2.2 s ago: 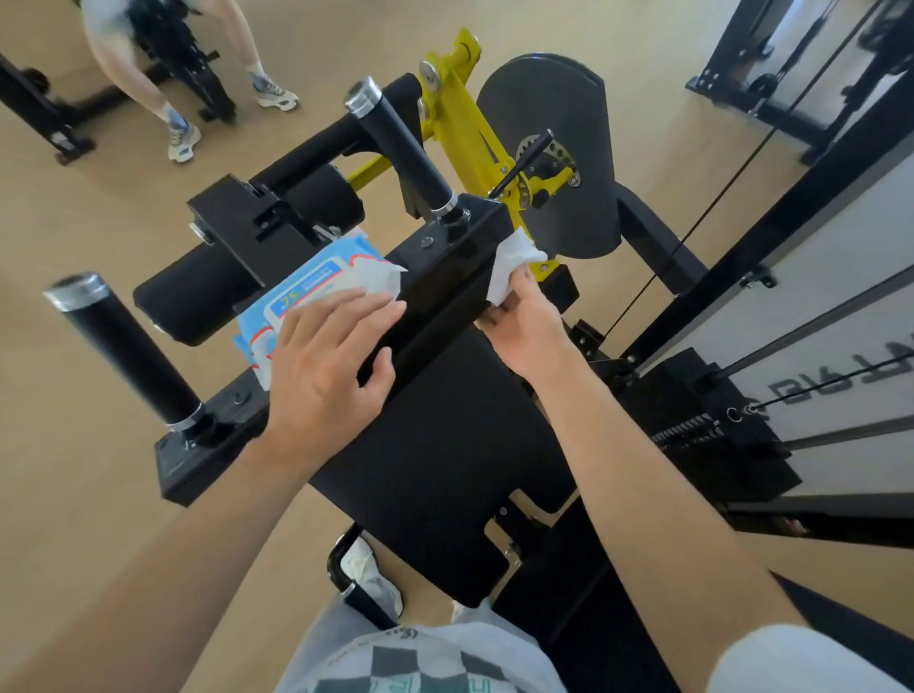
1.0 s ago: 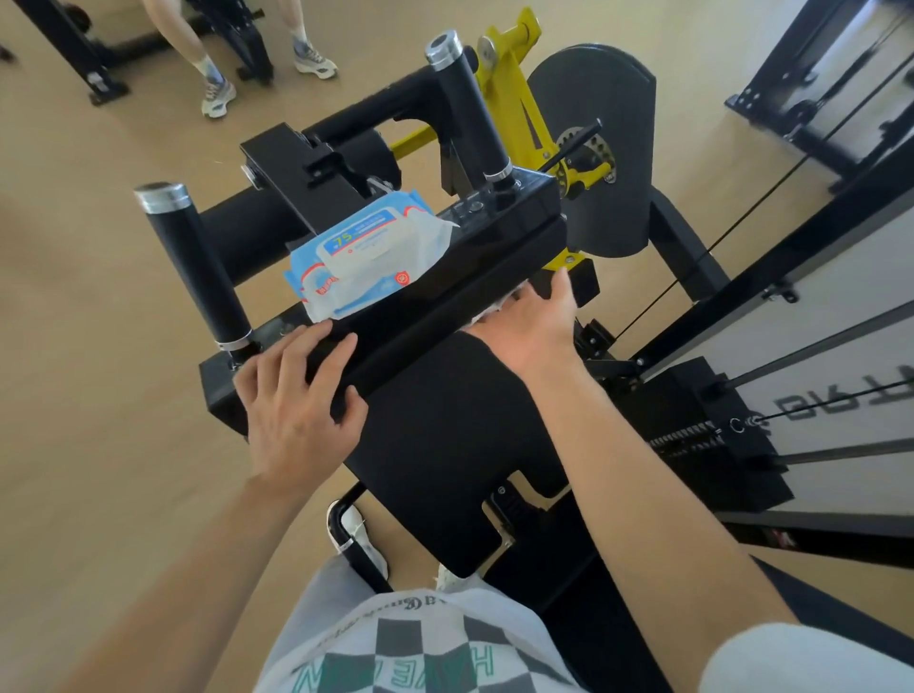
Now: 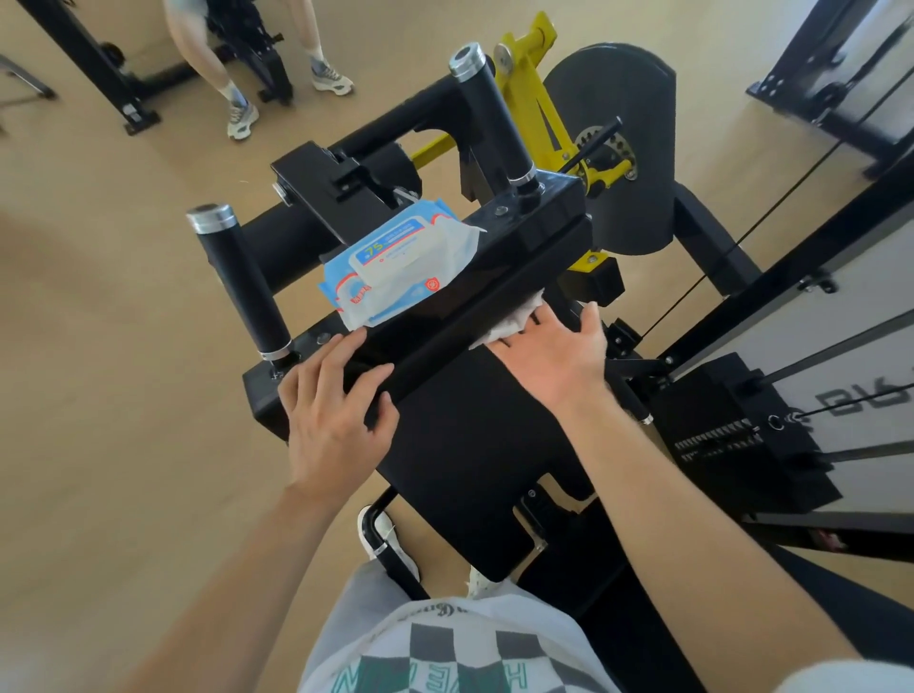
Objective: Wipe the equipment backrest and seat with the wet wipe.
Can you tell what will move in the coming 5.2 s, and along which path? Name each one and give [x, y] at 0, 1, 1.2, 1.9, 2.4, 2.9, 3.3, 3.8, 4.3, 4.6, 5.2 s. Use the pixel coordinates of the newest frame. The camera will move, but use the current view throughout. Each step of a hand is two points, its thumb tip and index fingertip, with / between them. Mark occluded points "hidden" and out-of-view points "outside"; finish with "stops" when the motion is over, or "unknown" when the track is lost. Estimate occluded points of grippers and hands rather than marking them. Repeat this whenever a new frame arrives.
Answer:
white wet wipe: [510, 323] [408, 411] [383, 420] [325, 463] [308, 465] [284, 482] [268, 427] [279, 431] [273, 451] [250, 423] [257, 411]
left hand: [375, 386]/[376, 364] [307, 435]/[283, 387] [307, 435]/[281, 388] [295, 457]/[275, 400] [260, 473]/[265, 443] [277, 468]/[292, 468] [256, 414]/[270, 412] [286, 430]/[274, 433] [280, 458]/[272, 439] [221, 400]/[249, 408] [194, 381]/[262, 399]
right hand: [584, 303]/[519, 295] [479, 380]/[415, 379] [440, 370]/[380, 364] [396, 412]/[328, 417] [381, 448]/[325, 439] [295, 502]/[293, 479] [306, 473]/[330, 421] [313, 475]/[329, 424] [312, 481]/[328, 423] stops

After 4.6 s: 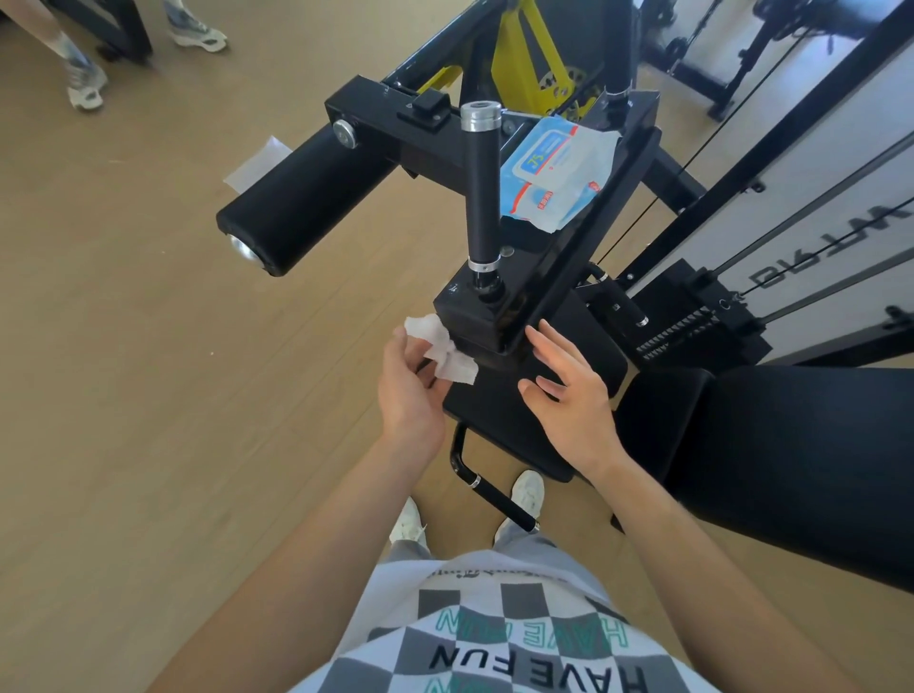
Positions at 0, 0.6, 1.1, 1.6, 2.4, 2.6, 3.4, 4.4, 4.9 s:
white wet wipe: [443, 350] [441, 339] [448, 340] [448, 346] [519, 394] [540, 382] [720, 383] outside outside
left hand: [410, 334]/[433, 338] [372, 322]/[435, 330] [390, 313]/[441, 325] [400, 313]/[452, 323] [508, 384]/[523, 381] [520, 366]/[556, 362] [682, 375]/[713, 389] outside outside
right hand: [522, 385]/[528, 328] [524, 386]/[528, 327] [524, 389]/[530, 327] [517, 393]/[527, 329] [547, 396]/[544, 388] [568, 377]/[559, 373] [743, 370]/[735, 374] outside outside

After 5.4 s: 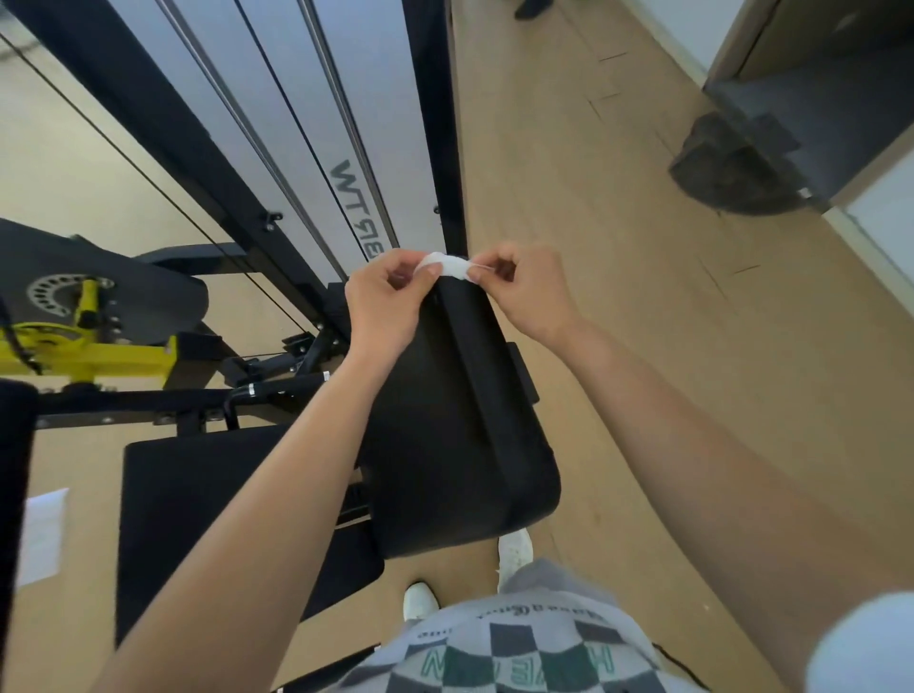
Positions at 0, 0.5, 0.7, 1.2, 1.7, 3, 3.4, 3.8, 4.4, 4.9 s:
white wet wipe: [450, 266] [513, 454] [520, 512] [523, 504] [497, 538] [466, 316] [463, 253] [404, 267] [404, 284] [393, 323]
left hand: [430, 264]/[433, 258] [483, 462]/[488, 459] [492, 516]/[494, 515] [485, 504]/[486, 506] [463, 546]/[463, 544] [448, 351]/[461, 323] [428, 251]/[451, 250] [388, 293]/[404, 281] [397, 293]/[403, 279] [384, 330]/[387, 321]
right hand: [474, 272]/[468, 270] [540, 457]/[533, 447] [546, 521]/[547, 515] [554, 506]/[554, 504] [526, 542]/[525, 539] [481, 373]/[485, 326] [445, 338]/[455, 294] [404, 266]/[387, 246] [408, 260]/[414, 258] [391, 305]/[399, 303]

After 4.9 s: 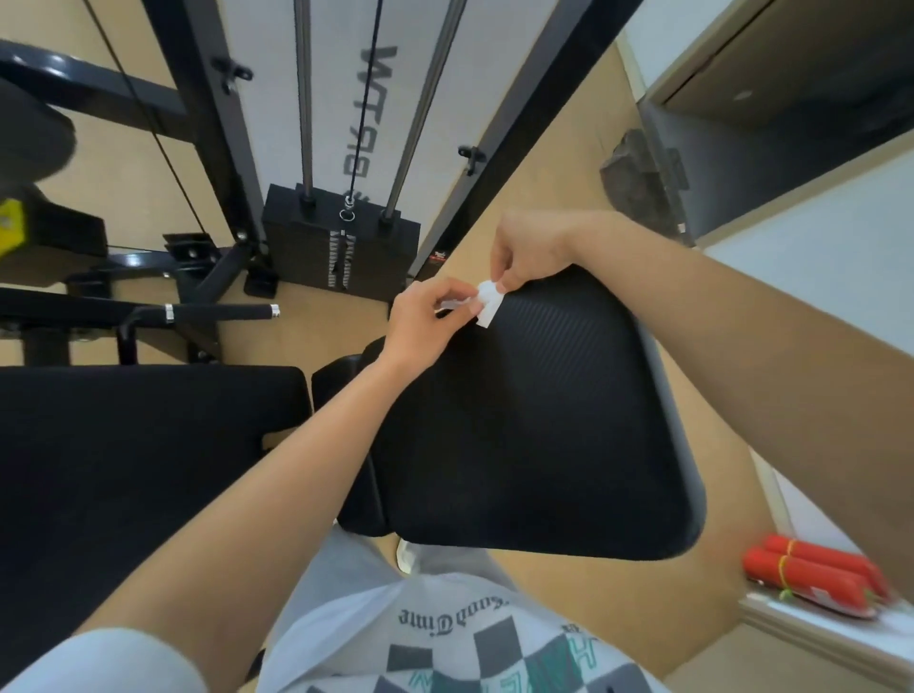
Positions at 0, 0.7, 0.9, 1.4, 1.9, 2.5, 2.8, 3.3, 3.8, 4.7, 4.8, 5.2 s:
white wet wipe: [487, 300] [391, 343] [371, 352] [344, 360] [335, 363] [317, 373] [311, 382] [311, 399] [318, 400] [323, 472] [325, 482] [335, 520]
left hand: [473, 305]/[474, 294] [372, 349]/[372, 350] [356, 358]/[358, 357] [326, 369]/[327, 368] [329, 364]/[328, 359] [307, 375]/[308, 373] [302, 385]/[302, 383] [306, 409]/[307, 403] [311, 401]/[310, 386] [296, 442]/[324, 469] [298, 455]/[322, 480] [313, 499]/[329, 515]
right hand: [500, 282]/[497, 278] [398, 326]/[395, 324] [379, 336]/[375, 335] [348, 343]/[345, 340] [334, 352]/[327, 350] [324, 363]/[318, 364] [317, 368]/[310, 374] [311, 380]/[298, 393] [329, 397]/[311, 383] [347, 469]/[327, 448] [348, 475]/[328, 457] [350, 500]/[333, 488]

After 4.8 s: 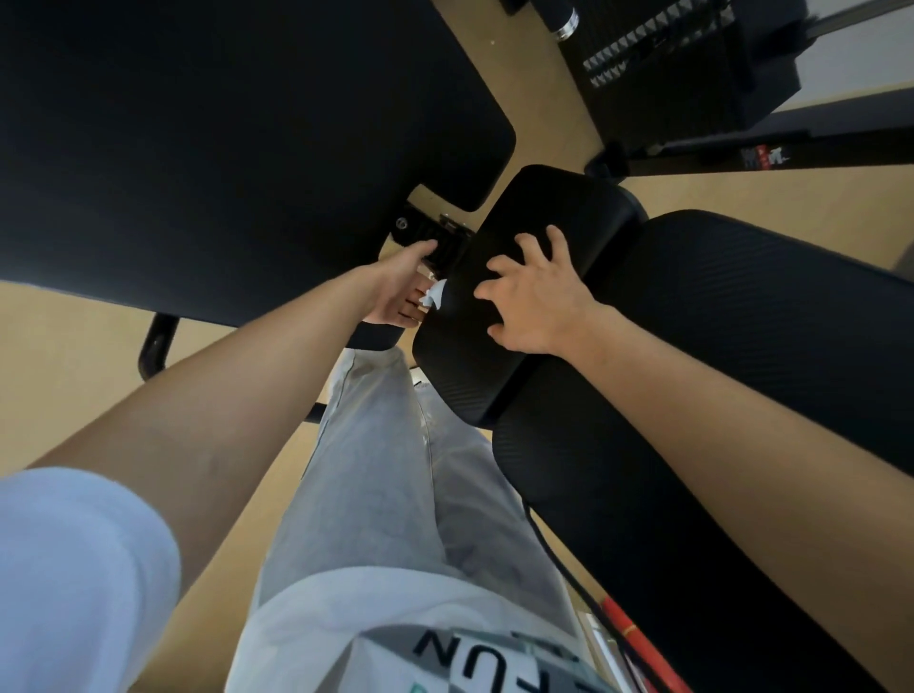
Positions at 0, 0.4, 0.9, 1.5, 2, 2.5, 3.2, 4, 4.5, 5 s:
white wet wipe: [434, 294] [410, 338] [432, 385] [394, 369] [415, 382] [432, 388] [487, 451] [643, 630] outside outside
left hand: [437, 243]/[428, 286] [411, 302]/[405, 325] [434, 384]/[443, 394] [377, 352]/[390, 363] [402, 379]/[396, 380] [420, 378]/[424, 379] [476, 454]/[471, 438] [623, 642]/[634, 626] outside outside
right hand: [485, 328]/[475, 283] [464, 355]/[451, 320] [470, 372]/[453, 334] [401, 400]/[403, 384] [421, 396]/[417, 393] [444, 398]/[438, 386] [506, 464]/[499, 464] [650, 633]/[645, 605] outside outside

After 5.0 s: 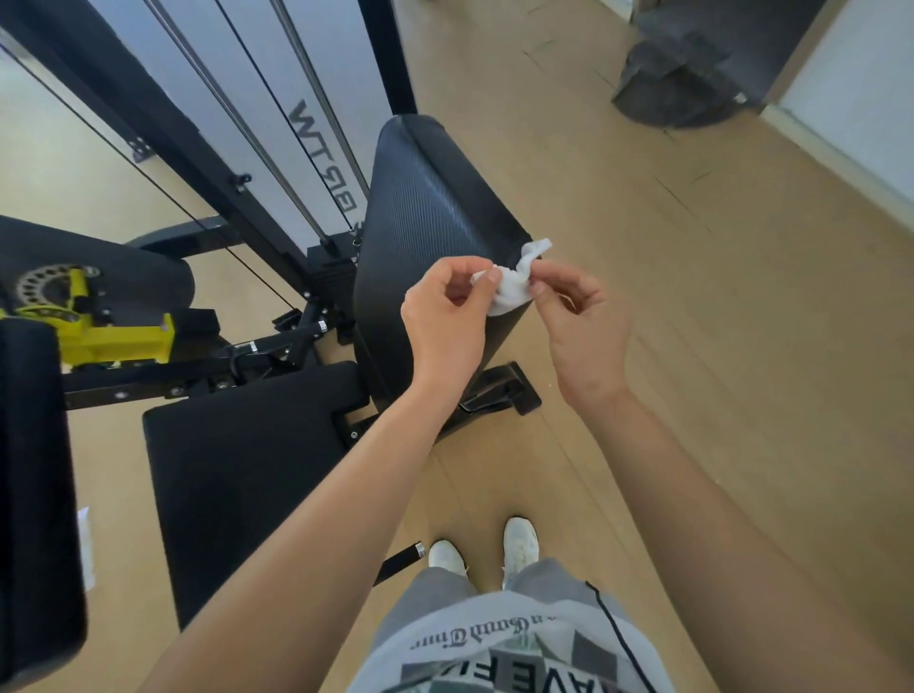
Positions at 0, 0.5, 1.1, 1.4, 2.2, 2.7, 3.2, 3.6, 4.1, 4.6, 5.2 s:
white wet wipe: [513, 281] [471, 226] [413, 229] [379, 286] [355, 281] [404, 213] [401, 203] [380, 158] [400, 214] [380, 166] [371, 148]
left hand: [488, 272]/[489, 267] [443, 212]/[445, 208] [387, 232]/[390, 231] [346, 254]/[374, 270] [349, 281]/[351, 289] [426, 248]/[414, 207] [432, 246]/[423, 199] [411, 200]/[405, 157] [403, 217]/[412, 207] [418, 204]/[397, 162] [409, 180]/[396, 142]
right hand: [537, 288]/[536, 268] [493, 240]/[482, 202] [441, 250]/[426, 229] [410, 271]/[412, 280] [467, 311]/[474, 322] [479, 282]/[515, 254] [480, 288]/[523, 254] [478, 287]/[525, 256] [479, 288]/[516, 252] stops

